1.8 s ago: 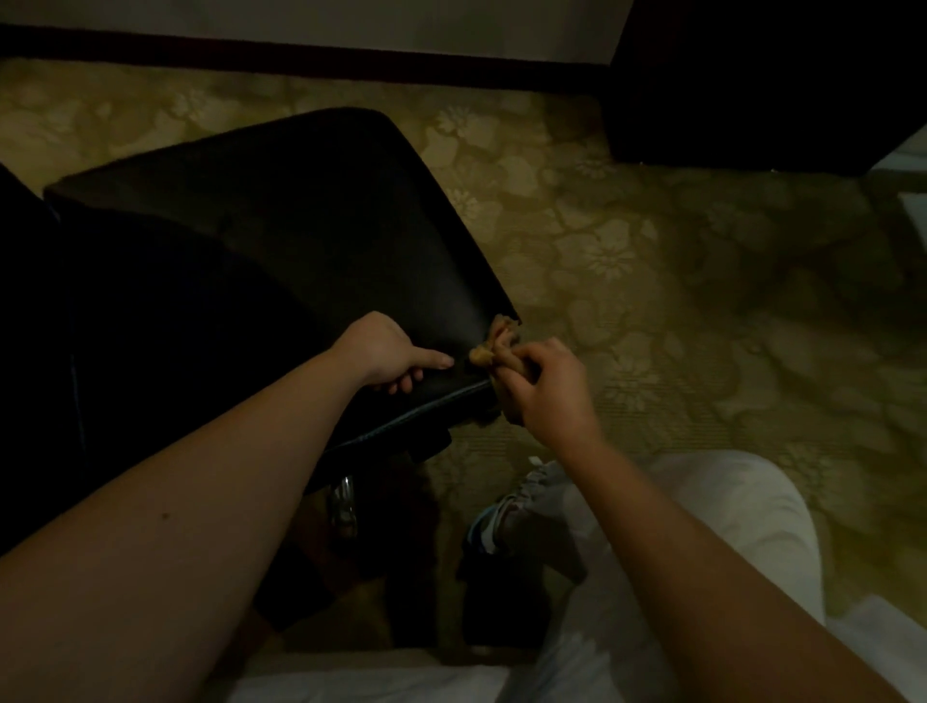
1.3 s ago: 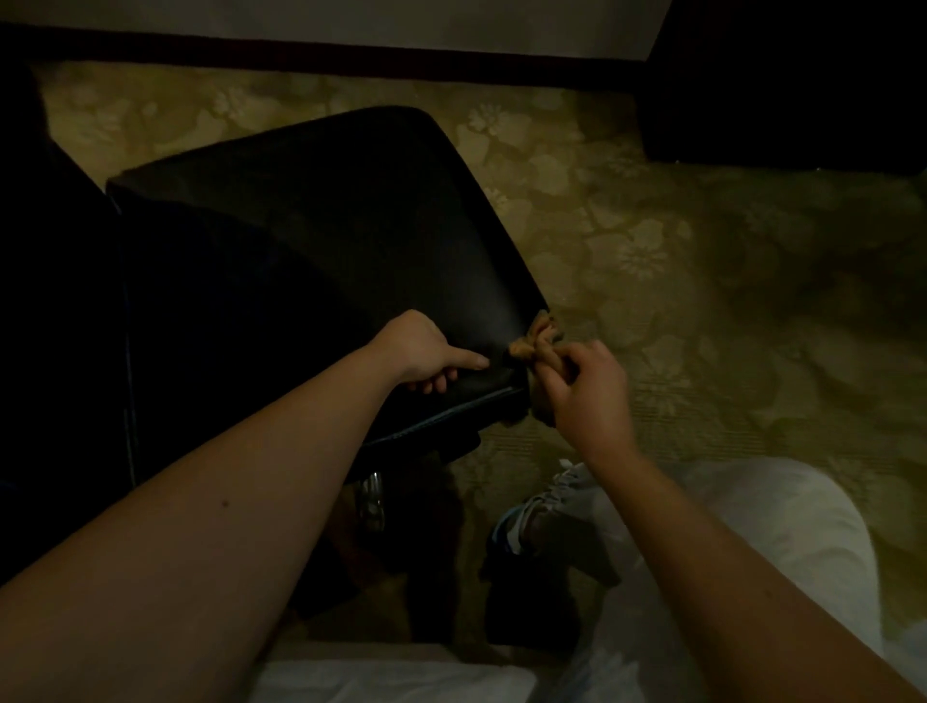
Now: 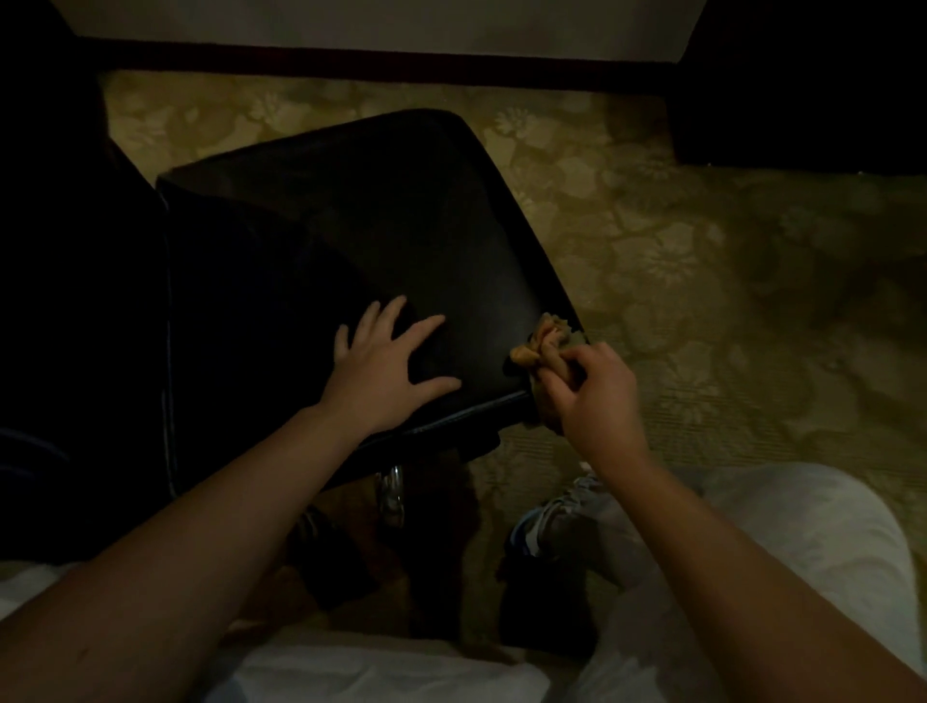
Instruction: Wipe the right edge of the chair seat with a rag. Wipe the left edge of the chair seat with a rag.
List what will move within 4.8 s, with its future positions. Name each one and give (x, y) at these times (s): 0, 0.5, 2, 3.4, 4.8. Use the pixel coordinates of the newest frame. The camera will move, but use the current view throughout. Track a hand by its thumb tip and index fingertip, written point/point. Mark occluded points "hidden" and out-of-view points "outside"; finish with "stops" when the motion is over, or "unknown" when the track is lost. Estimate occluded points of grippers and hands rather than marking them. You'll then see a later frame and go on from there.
brown rag with zigzag edge: (547, 355) (542, 353) (485, 372) (485, 365) (434, 399)
left hand: (458, 380)/(444, 316) (460, 374)/(444, 310) (491, 397)/(500, 362) (517, 406)/(508, 383) (454, 439)/(466, 405)
right hand: (543, 368)/(552, 368) (540, 367)/(545, 371) (577, 363)/(546, 329) (559, 369)/(536, 343) (515, 408)/(515, 338)

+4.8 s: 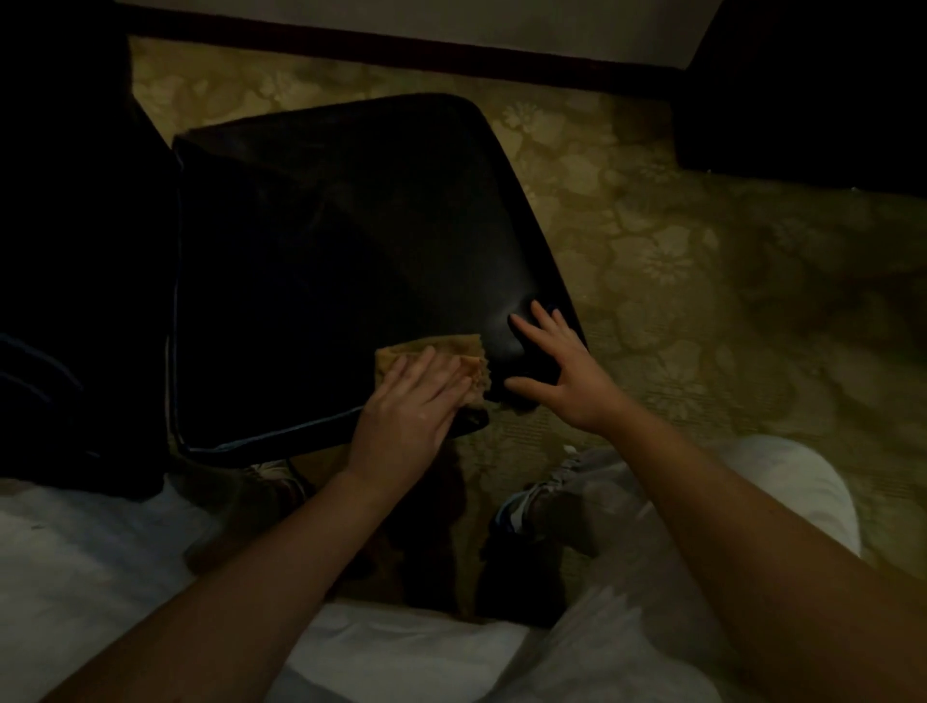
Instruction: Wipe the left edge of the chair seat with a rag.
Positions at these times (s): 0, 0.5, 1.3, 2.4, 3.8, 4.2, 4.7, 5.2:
brown rag with zigzag edge: (433, 367) (421, 371) (394, 383) (386, 384) (351, 393) (367, 387) (302, 399) (289, 396)
left hand: (450, 406)/(463, 375) (431, 415)/(448, 379) (411, 420)/(427, 393) (403, 422)/(418, 390) (368, 430)/(383, 399) (392, 421)/(403, 396) (330, 435)/(344, 409) (306, 437)/(319, 399)
right hand: (509, 381)/(513, 315) (502, 379)/(510, 315) (494, 381)/(506, 319) (460, 384)/(457, 329) (450, 392)/(453, 334) (440, 395)/(447, 337) (407, 425)/(420, 357) (371, 421)/(378, 351)

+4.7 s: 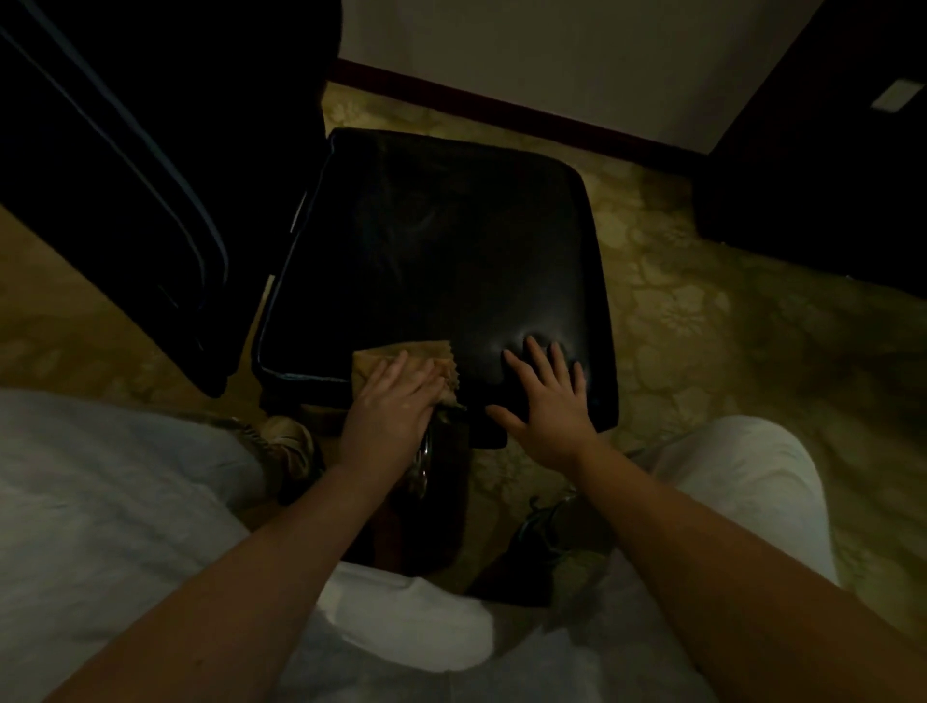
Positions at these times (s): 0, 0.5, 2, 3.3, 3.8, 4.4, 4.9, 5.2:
brown rag with zigzag edge: (406, 370) (390, 366) (367, 364) (359, 363) (340, 359) (359, 364) (345, 361) (332, 359)
left hand: (430, 402)/(435, 385) (398, 405)/(416, 373) (375, 405)/(396, 372) (368, 407)/(387, 375) (350, 399)/(370, 368) (361, 404)/(382, 373) (355, 404)/(374, 369) (344, 390)/(361, 369)
right hand: (491, 404)/(506, 349) (464, 396)/(473, 338) (466, 391)/(471, 340) (464, 390)/(472, 339) (463, 391)/(470, 339) (461, 392)/(468, 340) (415, 339)/(417, 302) (408, 348)/(410, 307)

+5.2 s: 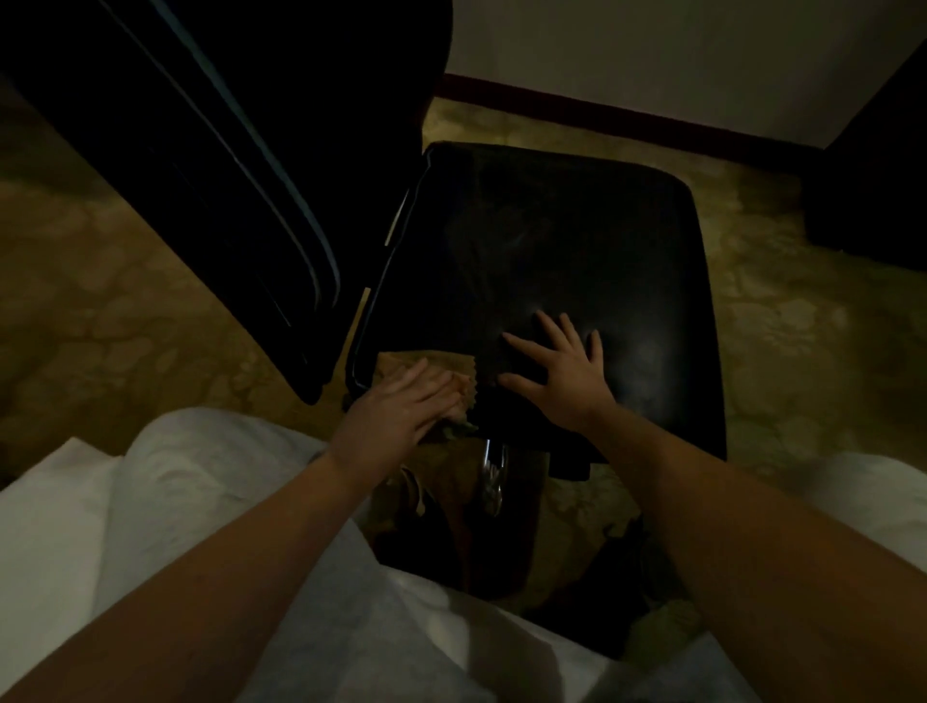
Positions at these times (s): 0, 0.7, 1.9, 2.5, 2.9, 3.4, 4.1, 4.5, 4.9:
brown rag with zigzag edge: (426, 383) (405, 376) (420, 385) (378, 344) (384, 341) (387, 331) (390, 316) (391, 294) (396, 298)
left hand: (437, 415)/(453, 394) (405, 412)/(425, 385) (435, 413)/(445, 386) (382, 369)/(394, 343) (384, 370)/(393, 328) (377, 352)/(385, 320) (369, 340)/(380, 295) (369, 316)/(386, 278) (369, 327)/(385, 298)
right hand: (503, 375)/(504, 331) (500, 375)/(503, 331) (503, 376)/(506, 333) (498, 375)/(501, 332) (484, 341)/(491, 314) (461, 343)/(456, 303) (463, 336)/(458, 296) stops

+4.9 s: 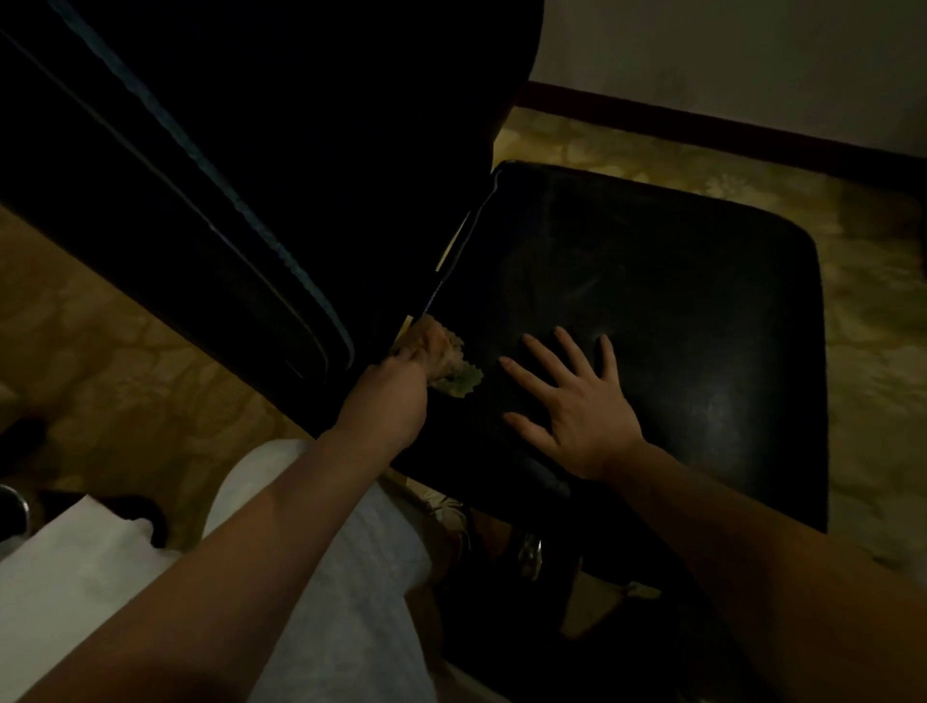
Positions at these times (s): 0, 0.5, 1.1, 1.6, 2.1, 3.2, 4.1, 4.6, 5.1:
brown rag with zigzag edge: (436, 354) (442, 343) (446, 341) (448, 327) (453, 314) (453, 327) (469, 299) (458, 325) (471, 292)
left hand: (403, 388)/(424, 351) (409, 370)/(434, 323) (407, 366)/(443, 322) (451, 348)/(455, 313) (442, 325)/(458, 297) (443, 340)/(463, 319) (456, 313)/(476, 287) (448, 343)/(466, 320) (459, 309)/(474, 287)
right hand: (508, 411)/(505, 355) (508, 403)/(506, 350) (520, 375)/(538, 326) (519, 362)/(531, 310) (520, 357)/(531, 312) (526, 358)/(533, 314) (526, 360)/(532, 315) (531, 361)/(534, 318) (534, 353)/(534, 315)

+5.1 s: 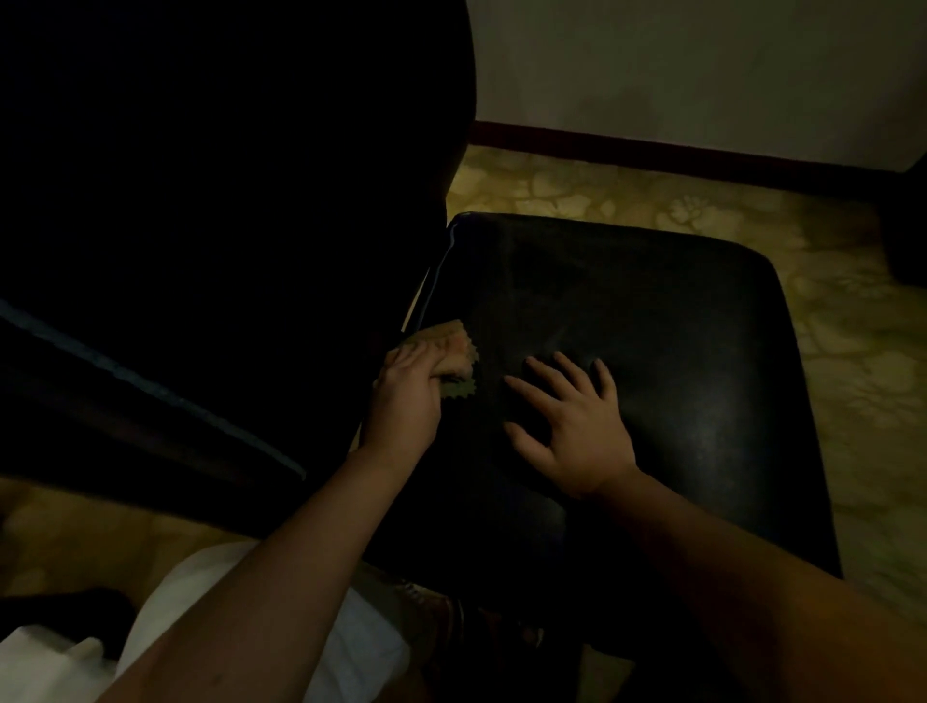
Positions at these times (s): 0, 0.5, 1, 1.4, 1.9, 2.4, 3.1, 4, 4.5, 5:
brown rag with zigzag edge: (437, 357) (445, 350) (445, 376) (449, 335) (444, 363) (450, 335) (454, 322) (456, 336) (460, 302) (455, 319)
left hand: (426, 375)/(440, 350) (436, 369)/(453, 347) (438, 402)/(452, 372) (440, 356)/(454, 333) (434, 387)/(451, 354) (447, 360)/(455, 322) (457, 340)/(460, 314) (454, 359)/(462, 333) (459, 317)/(467, 296) (455, 337)/(457, 316)
right hand: (507, 421)/(505, 375) (521, 396)/(512, 342) (540, 351)/(548, 313) (534, 354)/(538, 318) stops

